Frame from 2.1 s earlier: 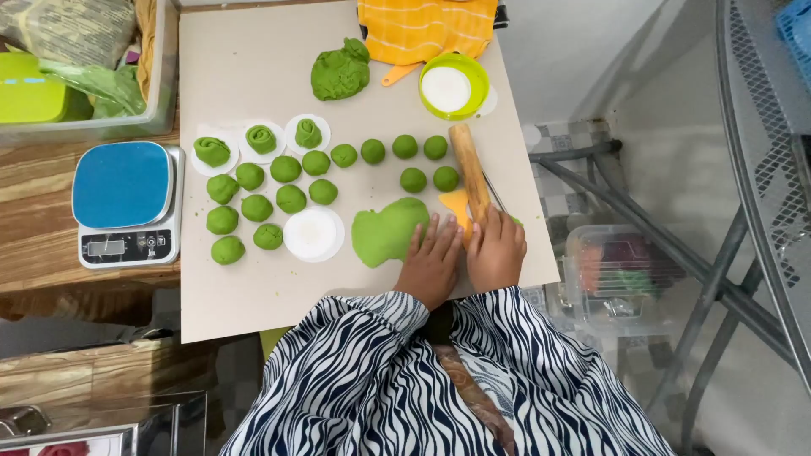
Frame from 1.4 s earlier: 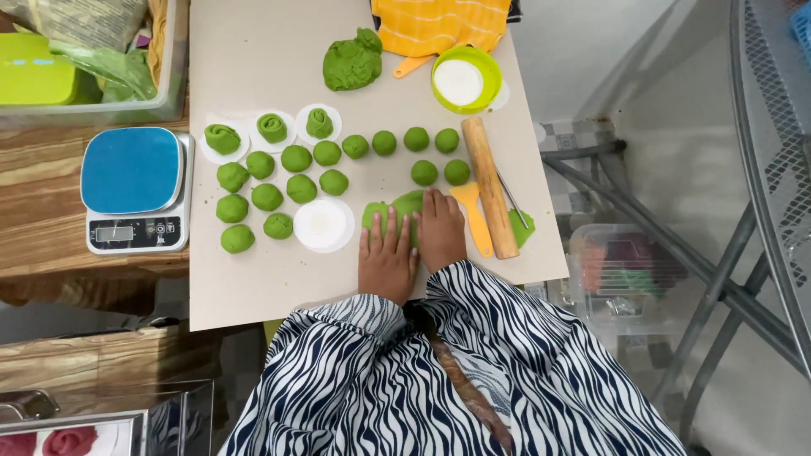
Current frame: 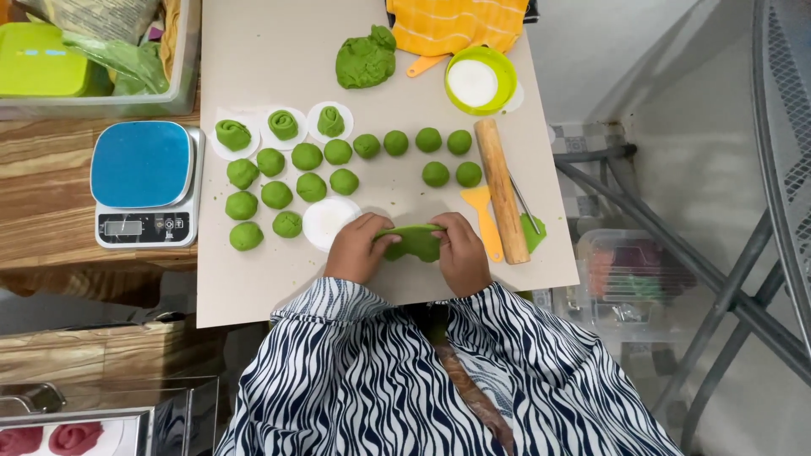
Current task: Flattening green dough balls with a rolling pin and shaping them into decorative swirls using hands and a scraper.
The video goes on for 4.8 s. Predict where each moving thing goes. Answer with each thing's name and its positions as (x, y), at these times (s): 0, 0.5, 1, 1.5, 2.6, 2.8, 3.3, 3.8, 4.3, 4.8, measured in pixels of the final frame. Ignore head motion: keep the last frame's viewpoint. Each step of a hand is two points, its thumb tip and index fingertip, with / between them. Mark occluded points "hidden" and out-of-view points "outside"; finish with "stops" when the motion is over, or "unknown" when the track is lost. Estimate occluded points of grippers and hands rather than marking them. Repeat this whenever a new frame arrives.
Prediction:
wooden rolling pin: (502, 191) (502, 191) (502, 191) (502, 190) (443, 207) (442, 209) (434, 215) (434, 215) (435, 215) (435, 209)
left hand: (398, 237)/(393, 232) (389, 232)/(386, 228) (416, 255)/(408, 225) (420, 257)/(409, 224) (425, 194)/(430, 176) (422, 198)/(428, 181) (402, 215)/(413, 196) (398, 224)/(411, 200) (404, 223)/(415, 195) (409, 211)/(417, 184)
right hand: (440, 226)/(433, 223) (436, 214)/(441, 202) (415, 242)/(421, 212) (496, 220)/(516, 201) (467, 227)/(467, 210) (465, 231)/(465, 212) (453, 238)/(453, 226) (456, 239)/(451, 226) (458, 236)/(456, 220) (462, 229)/(460, 214)

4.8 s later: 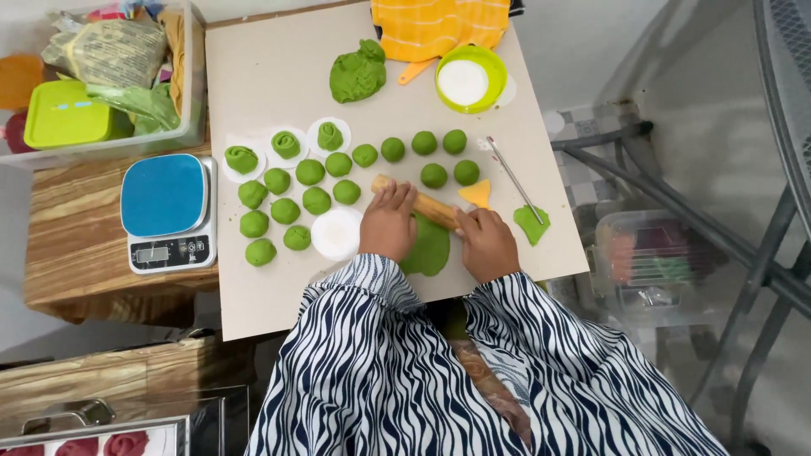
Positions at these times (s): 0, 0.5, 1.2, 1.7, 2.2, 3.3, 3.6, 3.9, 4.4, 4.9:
wooden rolling pin: (433, 210) (432, 213) (436, 215) (422, 227) (435, 217) (435, 212) (430, 228) (432, 219) (432, 228) (435, 211)
left hand: (409, 215)/(415, 189) (409, 212)/(413, 193) (416, 190)/(412, 173) (399, 220)/(400, 195) (411, 198)/(411, 184) (409, 199)/(406, 185) (405, 231)/(404, 207) (407, 217)/(405, 196) (407, 237)/(405, 210) (410, 206)/(402, 186)
right hand: (461, 228)/(457, 214) (459, 230)/(453, 216) (456, 223)/(461, 212) (448, 246)/(446, 235) (460, 227)/(459, 218) (465, 215)/(460, 207) (455, 238)/(461, 232) (461, 226)/(460, 217) (460, 235)/(461, 228) (467, 209)/(459, 199)

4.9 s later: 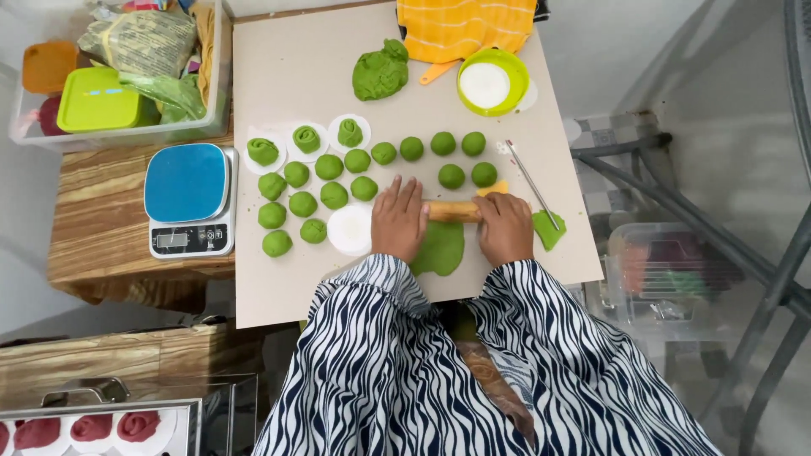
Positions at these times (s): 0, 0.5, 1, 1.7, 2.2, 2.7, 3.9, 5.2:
wooden rolling pin: (452, 212) (449, 216) (449, 230) (450, 229) (449, 214) (449, 214) (450, 224) (451, 221)
left hand: (427, 205)/(420, 185) (423, 223)/(417, 198) (422, 248)/(418, 217) (425, 246)/(417, 214) (424, 225)/(413, 197) (425, 227)/(413, 196) (426, 239)/(414, 207) (427, 236)/(414, 202)
right hand: (484, 211)/(476, 201) (480, 219)/(476, 208) (483, 239)/(478, 230) (484, 236)/(481, 228) (485, 215)/(475, 205) (489, 215)/(473, 204) (486, 229)/(478, 217) (469, 230)/(476, 205)

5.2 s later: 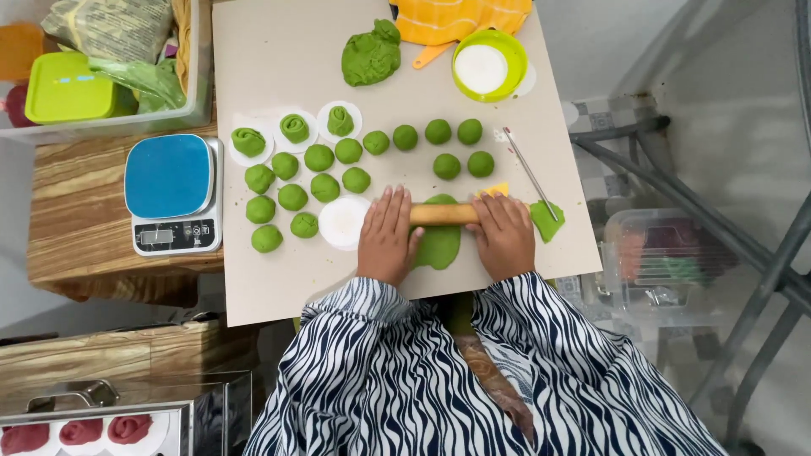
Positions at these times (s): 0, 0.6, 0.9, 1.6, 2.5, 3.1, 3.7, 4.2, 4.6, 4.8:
wooden rolling pin: (447, 214) (449, 216) (448, 224) (444, 229) (447, 256) (449, 261) (449, 262) (445, 232) (443, 216) (442, 214)
left hand: (422, 229)/(409, 194) (418, 234)/(408, 201) (414, 251)/(409, 218) (407, 236)/(408, 224) (412, 262)/(403, 232) (417, 283)/(406, 253) (418, 289)/(408, 257) (413, 239)/(392, 208) (399, 197)/(381, 169) (400, 194)/(379, 166)
right hand: (465, 223)/(473, 197) (473, 225)/(475, 202) (473, 230)/(476, 218) (478, 227)/(470, 216) (478, 258)/(469, 251) (480, 265)/(473, 262) (484, 268)/(472, 265) (473, 226)/(467, 210) (457, 196)/(469, 161) (454, 192)/(468, 156)

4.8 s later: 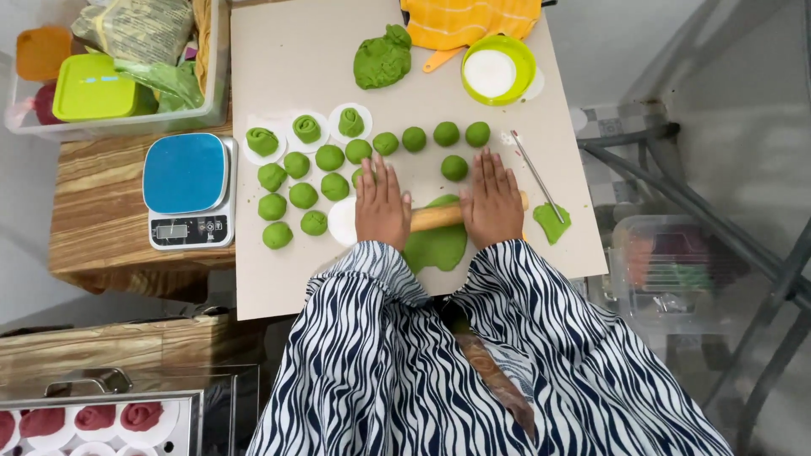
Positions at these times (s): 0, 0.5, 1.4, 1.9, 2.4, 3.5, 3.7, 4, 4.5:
wooden rolling pin: (450, 214) (449, 210) (454, 226) (449, 210) (532, 174) (519, 175) stops
left hand: (409, 194)/(389, 167) (406, 189)/(389, 160) (419, 235)/(404, 203) (438, 251)/(418, 221) (469, 266)/(474, 232) (467, 272)/(472, 246) stops
right hand: (462, 192)/(477, 158) (462, 186)/(475, 152) (463, 234)/(469, 199) (478, 219)/(486, 198) (532, 204)/(554, 193) (504, 221)/(513, 212) (488, 227)/(501, 214) (526, 229)/(533, 215) (560, 249)/(556, 227)

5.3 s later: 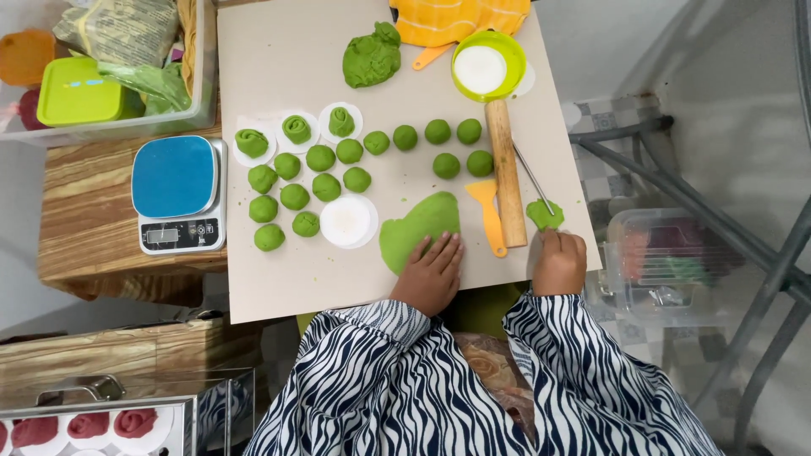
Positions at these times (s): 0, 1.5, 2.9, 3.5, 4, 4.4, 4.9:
left hand: (459, 271)/(465, 247) (402, 253)/(404, 236) (417, 257)/(421, 235) (420, 256)/(424, 232) (424, 257)/(428, 236) (394, 252)/(397, 233) (430, 259)/(427, 236)
right hand: (543, 233)/(546, 232) (422, 229)/(422, 231) (445, 239)/(427, 225) (476, 220)/(485, 213) (477, 222)/(495, 211) (477, 224)/(491, 211) (475, 229)/(489, 220)

